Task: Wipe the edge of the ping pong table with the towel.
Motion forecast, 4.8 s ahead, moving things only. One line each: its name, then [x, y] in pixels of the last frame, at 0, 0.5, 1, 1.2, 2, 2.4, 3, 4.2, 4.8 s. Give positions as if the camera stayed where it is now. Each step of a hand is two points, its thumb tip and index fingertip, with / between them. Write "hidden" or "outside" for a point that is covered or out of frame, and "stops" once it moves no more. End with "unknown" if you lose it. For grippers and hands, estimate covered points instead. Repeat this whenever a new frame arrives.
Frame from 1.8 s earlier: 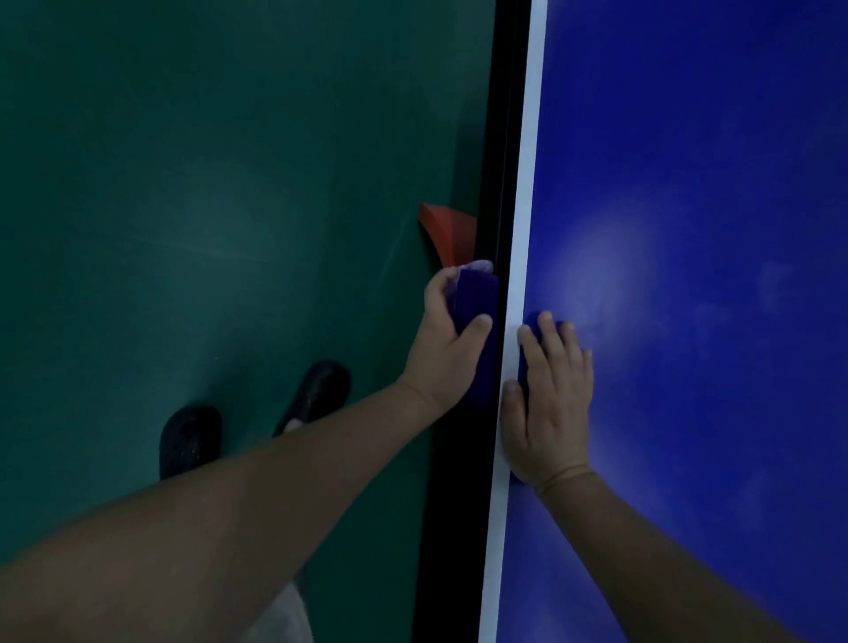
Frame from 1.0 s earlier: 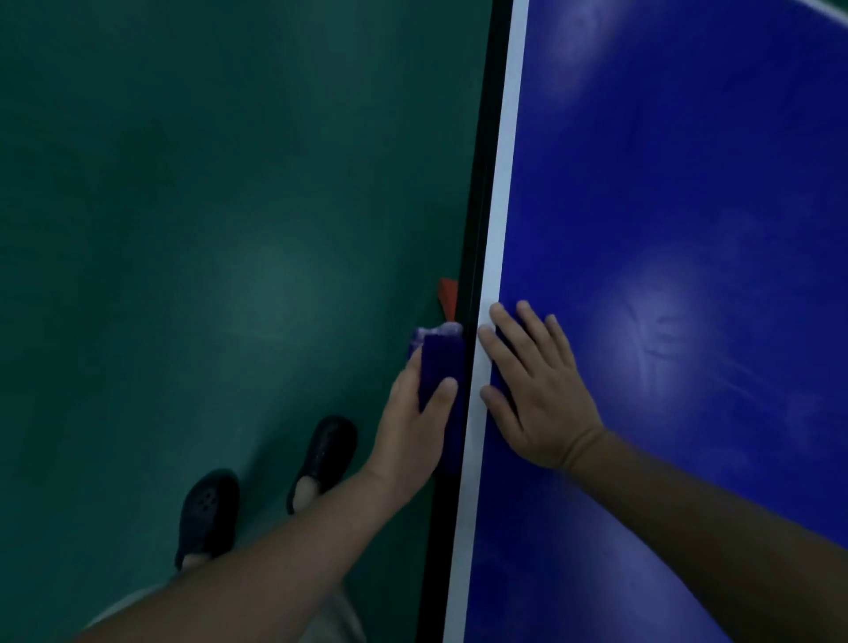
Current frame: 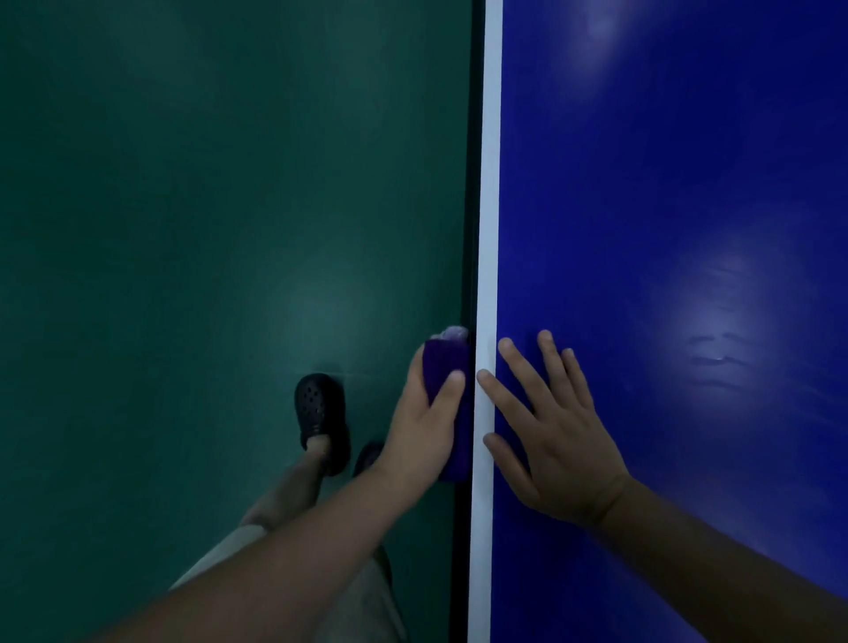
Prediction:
folded purple towel: [449, 384] [452, 282] [452, 209] [456, 181] [458, 89] [467, 19] outside outside outside
left hand: [461, 369]/[455, 331] [460, 268]/[451, 239] [465, 213]/[450, 185] [468, 177]/[457, 151] [465, 74]/[458, 68] [473, 10]/outside outside outside outside
right hand: [487, 429]/[486, 368] [500, 217]/[504, 180] [494, 178]/[500, 124] [498, 177]/[500, 131] [497, 177]/[497, 126] [503, 58]/[503, 41] outside outside outside

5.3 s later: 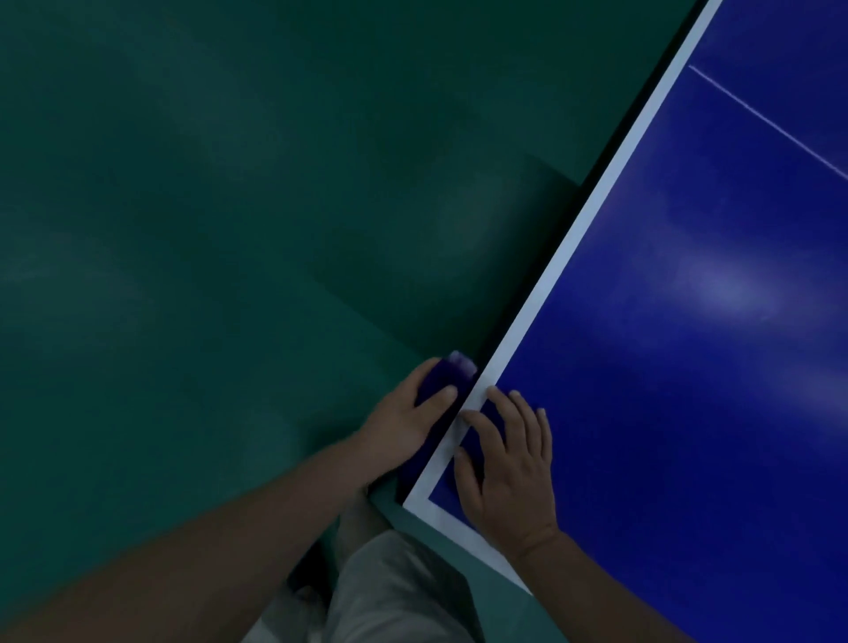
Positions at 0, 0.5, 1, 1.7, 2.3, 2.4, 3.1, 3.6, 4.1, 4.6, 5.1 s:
folded purple towel: [437, 402] [476, 339] [520, 268] [542, 231] [579, 182] [582, 179] [606, 138] [627, 110] [639, 83] [656, 58] [677, 27]
left hand: [457, 388]/[461, 363] [486, 329]/[492, 301] [527, 263]/[535, 243] [551, 227]/[563, 203] [589, 182]/[600, 154] [591, 176]/[604, 152] [613, 134]/[624, 114] [637, 103]/[643, 87] [651, 74]/[645, 70] [669, 48]/[661, 42] [685, 22]/[688, 8]
right hand: [464, 447]/[468, 416] [528, 313]/[548, 281] [529, 313]/[549, 282] [605, 182]/[628, 164] [610, 182]/[625, 162] [609, 184]/[625, 164] [611, 177]/[620, 166] [664, 92]/[665, 86] [664, 94]/[670, 83] [666, 94]/[672, 82] [677, 69]/[685, 58]

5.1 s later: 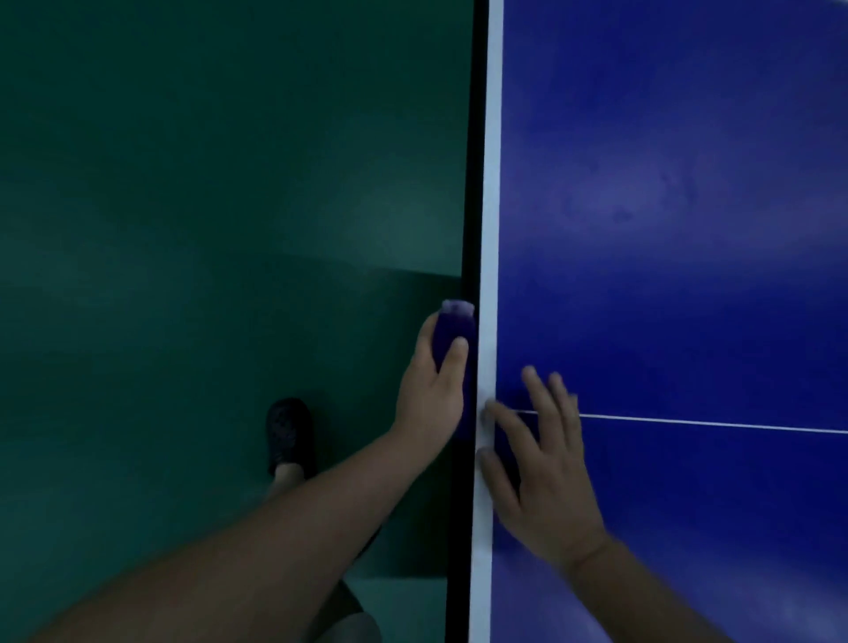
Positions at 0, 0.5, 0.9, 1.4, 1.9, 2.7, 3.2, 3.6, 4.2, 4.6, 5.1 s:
folded purple towel: [456, 349] [457, 248] [462, 195] [465, 196] [459, 198] [472, 74] [471, 33] outside outside outside outside
left hand: [463, 336]/[458, 311] [462, 234]/[458, 210] [467, 180]/[470, 158] [472, 184]/[474, 158] [466, 188]/[468, 161] [479, 54]/[474, 51] [479, 28]/outside outside outside outside outside
right hand: [486, 444]/[489, 399] [493, 221]/[497, 185] [493, 226]/[496, 196] [495, 224]/[496, 193] [493, 213]/[495, 194] outside [497, 2]/outside [498, 0]/outside outside outside outside

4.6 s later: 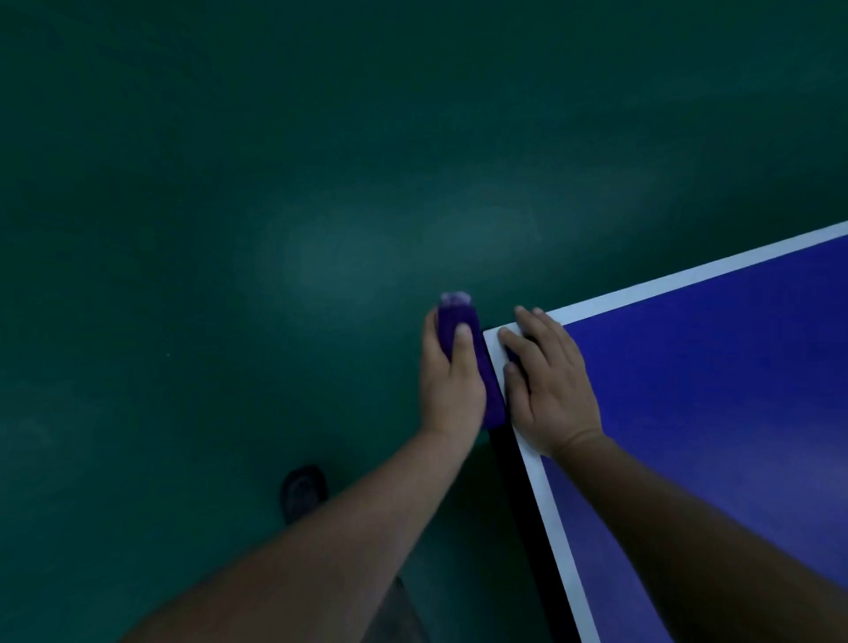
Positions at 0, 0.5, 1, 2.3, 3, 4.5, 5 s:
folded purple towel: [466, 347] [485, 315] [515, 306] [652, 259] [680, 249] [784, 222] [827, 212]
left hand: [462, 325]/[454, 302] [525, 294]/[525, 289] [541, 296]/[552, 284] [673, 253]/[670, 255] [694, 255]/[705, 243] [799, 221]/[792, 221] [847, 210]/[840, 211]
right hand: [512, 357]/[507, 332] [527, 354]/[540, 331] [555, 339]/[573, 327] [732, 266]/[760, 263] [733, 269]/[757, 266] [827, 241]/[839, 248] [826, 243]/[838, 250]

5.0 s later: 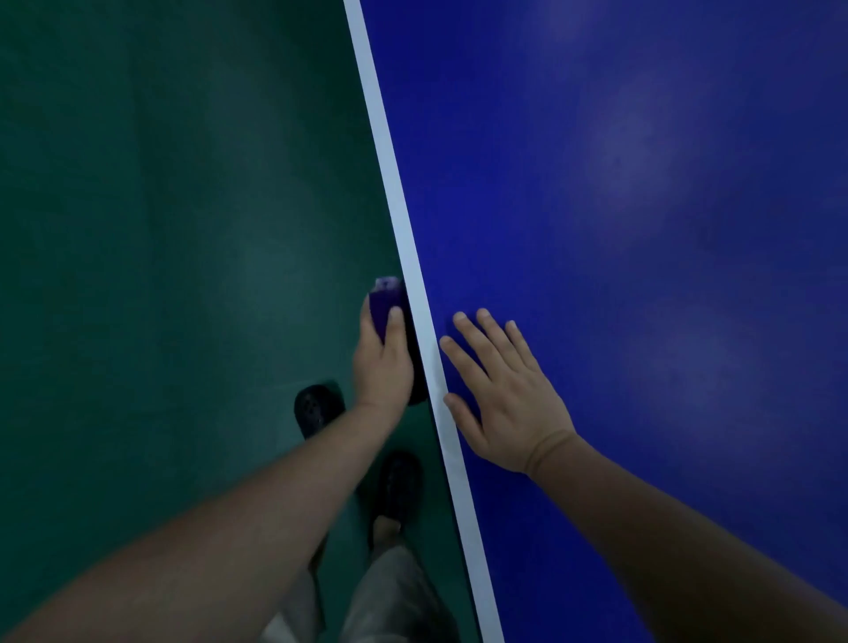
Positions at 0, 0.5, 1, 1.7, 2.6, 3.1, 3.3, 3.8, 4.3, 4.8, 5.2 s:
folded purple towel: [391, 322] [369, 243] [375, 231] [353, 126] outside outside outside outside outside outside outside
left hand: [394, 307]/[386, 286] [370, 228]/[367, 211] [371, 215]/[367, 194] [349, 105]/[342, 96] outside outside outside outside outside outside outside
right hand: [450, 388]/[451, 337] [444, 385]/[449, 336] [378, 149]/[379, 113] [389, 143]/[381, 110] [360, 23]/outside [354, 17]/outside [352, 16]/outside outside outside outside outside

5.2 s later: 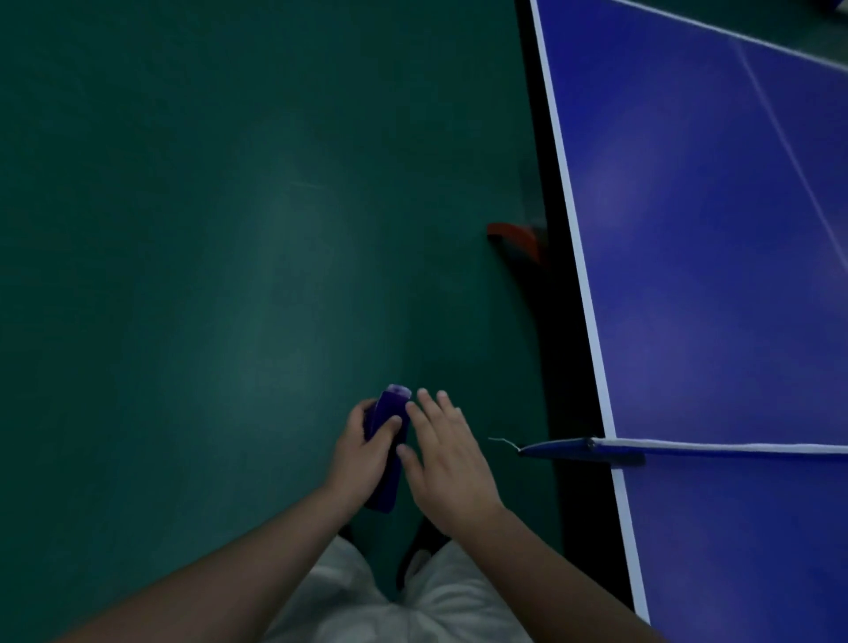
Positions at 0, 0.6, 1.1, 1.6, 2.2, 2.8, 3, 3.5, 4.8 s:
folded purple towel: [388, 444] [514, 356] [569, 376] [565, 351] [567, 300] [558, 264] [569, 293] [560, 264] [550, 164]
left hand: [396, 417]/[388, 404] [526, 336]/[507, 317] [575, 367]/[558, 348] [569, 349]/[556, 335] [571, 299]/[560, 284] [564, 258]/[556, 247] [572, 289]/[570, 269] [567, 248]/[556, 245] [553, 153]/[558, 145]
right hand: [400, 443]/[410, 402] [584, 342]/[571, 322] [596, 352]/[591, 325] [592, 347]/[589, 316] [577, 273]/[577, 247] [582, 272]/[579, 248] [582, 271]/[579, 248] [581, 269]/[579, 246] [572, 191]/[574, 169]

